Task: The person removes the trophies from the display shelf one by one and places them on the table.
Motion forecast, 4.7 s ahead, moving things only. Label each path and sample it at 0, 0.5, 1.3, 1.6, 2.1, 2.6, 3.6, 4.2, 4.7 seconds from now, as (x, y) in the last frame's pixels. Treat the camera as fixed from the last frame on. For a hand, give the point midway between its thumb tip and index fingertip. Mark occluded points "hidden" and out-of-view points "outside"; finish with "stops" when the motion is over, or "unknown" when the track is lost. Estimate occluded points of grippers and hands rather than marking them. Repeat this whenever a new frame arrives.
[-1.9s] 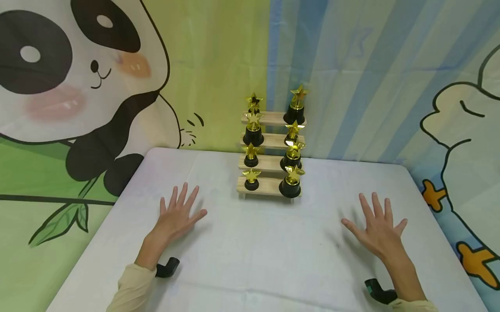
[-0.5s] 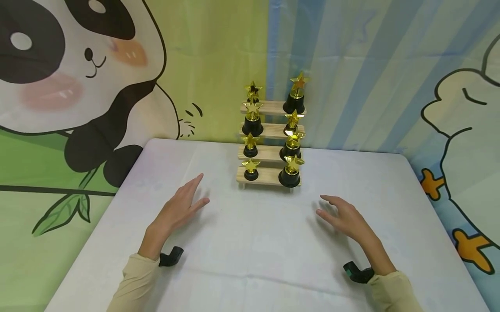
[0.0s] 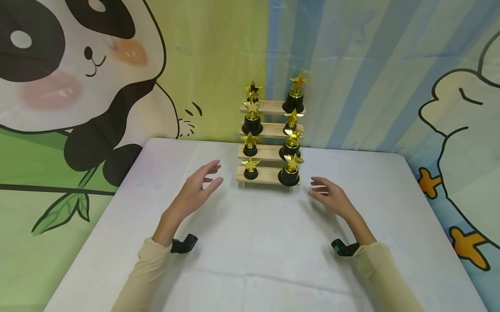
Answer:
large gold star trophy: (290, 171) (290, 171) (290, 171) (291, 173) (292, 173) (291, 174) (291, 175) (285, 178) (279, 182)
left hand: (220, 171) (261, 156) (292, 156) (295, 158) (297, 158) (297, 158) (297, 161) (289, 163) (284, 169)
right hand: (309, 185) (303, 180) (296, 178) stops

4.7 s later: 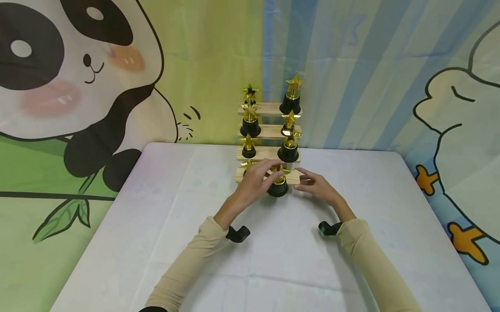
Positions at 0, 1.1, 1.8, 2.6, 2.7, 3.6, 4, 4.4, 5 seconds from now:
large gold star trophy: (278, 182) (288, 211) (295, 216) stops
left hand: (282, 169) (293, 202) (301, 209) (297, 204) (293, 197) (249, 159) (251, 161) stops

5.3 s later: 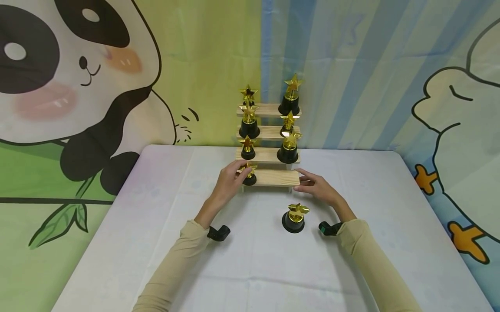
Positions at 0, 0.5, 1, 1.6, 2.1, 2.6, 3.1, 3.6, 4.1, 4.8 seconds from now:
small gold star trophy: (249, 175) (250, 179) (254, 192) (255, 198) (257, 206) (259, 219) stops
left hand: (249, 167) (251, 172) (255, 185) (256, 193) (260, 202) (261, 215) (262, 218) (262, 217) (264, 180) (289, 132)

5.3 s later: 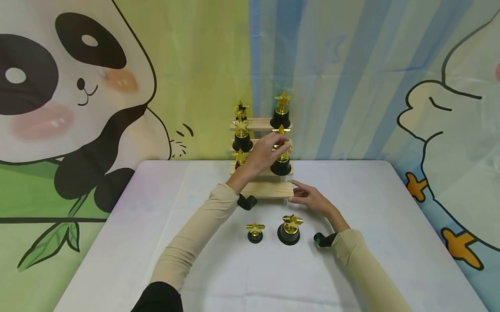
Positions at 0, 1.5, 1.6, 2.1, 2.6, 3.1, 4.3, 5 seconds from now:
large gold star trophy: (281, 161) (282, 162) (281, 163) (274, 173) (251, 181) (234, 193) (225, 227) (225, 227)
left hand: (288, 144) (288, 146) (288, 146) (280, 156) (255, 167) (236, 180) (226, 214) (226, 218)

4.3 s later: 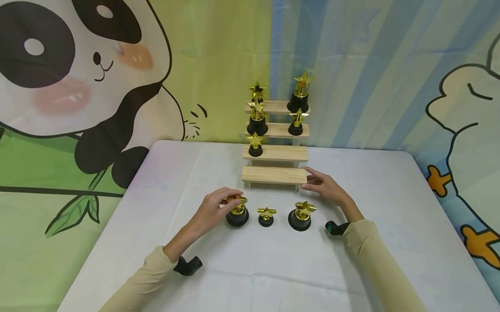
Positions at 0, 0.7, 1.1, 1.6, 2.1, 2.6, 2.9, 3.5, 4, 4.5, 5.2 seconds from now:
left hand: (239, 199) (238, 203) (237, 202) (236, 200) (232, 188) (235, 153) (242, 140) (253, 133) (257, 136) stops

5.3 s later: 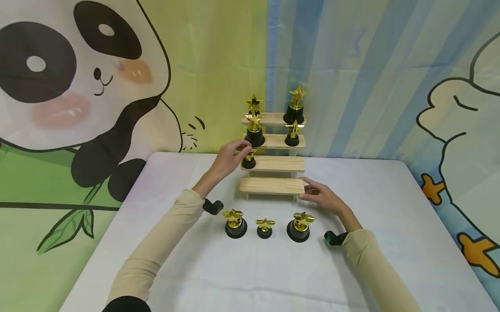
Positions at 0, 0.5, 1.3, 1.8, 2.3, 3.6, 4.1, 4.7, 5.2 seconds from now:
small gold star trophy: (248, 159) (237, 160) (229, 164) (225, 166) (217, 176) (207, 215) (208, 220) stops
left hand: (249, 147) (236, 149) (228, 154) (224, 156) (214, 165) (203, 207) (204, 213) (205, 215) (206, 216)

